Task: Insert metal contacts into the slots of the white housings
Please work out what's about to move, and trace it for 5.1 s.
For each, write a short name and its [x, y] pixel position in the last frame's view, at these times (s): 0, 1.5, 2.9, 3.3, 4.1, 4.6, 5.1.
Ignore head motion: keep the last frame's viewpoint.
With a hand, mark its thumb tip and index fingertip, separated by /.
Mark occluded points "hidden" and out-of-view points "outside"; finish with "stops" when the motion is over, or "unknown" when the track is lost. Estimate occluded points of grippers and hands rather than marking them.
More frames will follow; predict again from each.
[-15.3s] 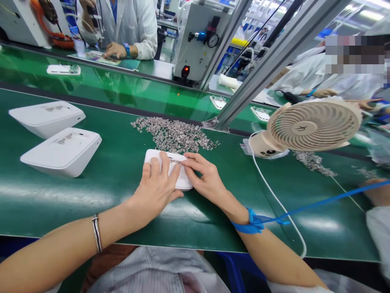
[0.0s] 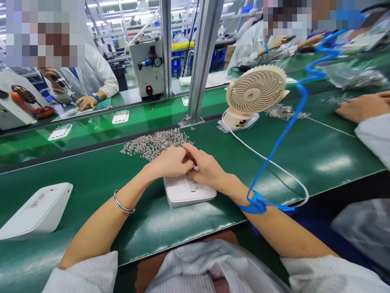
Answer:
white plastic housing: [188, 186] [190, 187] [192, 185] [132, 195] outside stops
white plastic housing: hidden hidden hidden hidden [273, 140] [273, 140] [260, 146]
left hand: [189, 163]/[186, 167] [190, 167]/[189, 172] [194, 170]/[190, 170] [133, 178]/[136, 172] [177, 137]/[169, 130] [193, 134]/[184, 127] [159, 140]/[149, 134]
right hand: [192, 165]/[180, 146] [200, 169]/[195, 174] [203, 167]/[203, 170] [201, 167]/[202, 170] [191, 166]/[187, 156] [242, 141]/[255, 129] [253, 151]/[267, 140]

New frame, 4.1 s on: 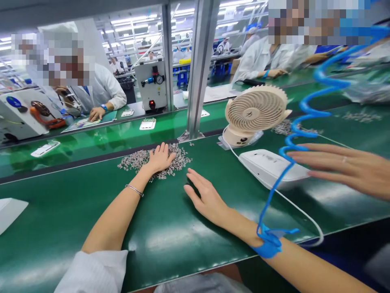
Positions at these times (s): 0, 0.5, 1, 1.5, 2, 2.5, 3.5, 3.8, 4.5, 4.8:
white plastic housing: [273, 168] [273, 168] [263, 169] [299, 174] [187, 210] [191, 218] [198, 221] stops
left hand: [175, 153]/[168, 144] [191, 151]/[184, 143] [157, 155]/[148, 148] [155, 156]/[147, 149] [141, 145]/[133, 141] [194, 215]/[211, 188] [195, 171]/[195, 180] [197, 170]/[194, 175] [205, 168]/[203, 180] [200, 216]/[234, 201]
right hand: [186, 187]/[183, 175] [241, 163]/[256, 150] [256, 173]/[272, 161] [267, 184]/[299, 169] [196, 204]/[194, 181] [199, 159]/[198, 163] [201, 177]/[191, 167] [199, 172]/[201, 172] [207, 173]/[204, 172] [230, 175]/[231, 169]

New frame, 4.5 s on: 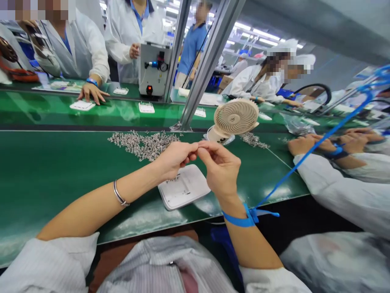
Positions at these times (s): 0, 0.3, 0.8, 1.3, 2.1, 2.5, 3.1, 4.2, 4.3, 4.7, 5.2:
white plastic housing: [184, 187] [185, 188] [175, 187] [175, 187] [175, 187] [175, 187] [175, 186] [177, 187] [176, 186] [157, 192] outside
left hand: [198, 147]/[195, 155] [183, 188]/[210, 179] [179, 170]/[174, 161] [196, 164]/[191, 173] [195, 167]/[187, 172] [180, 171]/[184, 172] [180, 171]/[183, 172] [186, 175]/[182, 173] [183, 175]/[182, 174] [162, 177]/[163, 177] [32, 168]/[20, 168]
right hand: [201, 149]/[199, 148] [217, 153]/[218, 150] [198, 170]/[197, 164] [199, 164]/[194, 165] [198, 169]/[196, 170] [192, 176]/[188, 180] [193, 179]/[188, 183] [195, 183]/[188, 183] [194, 180]/[192, 179] [196, 175]/[196, 173] [163, 189]/[161, 193]

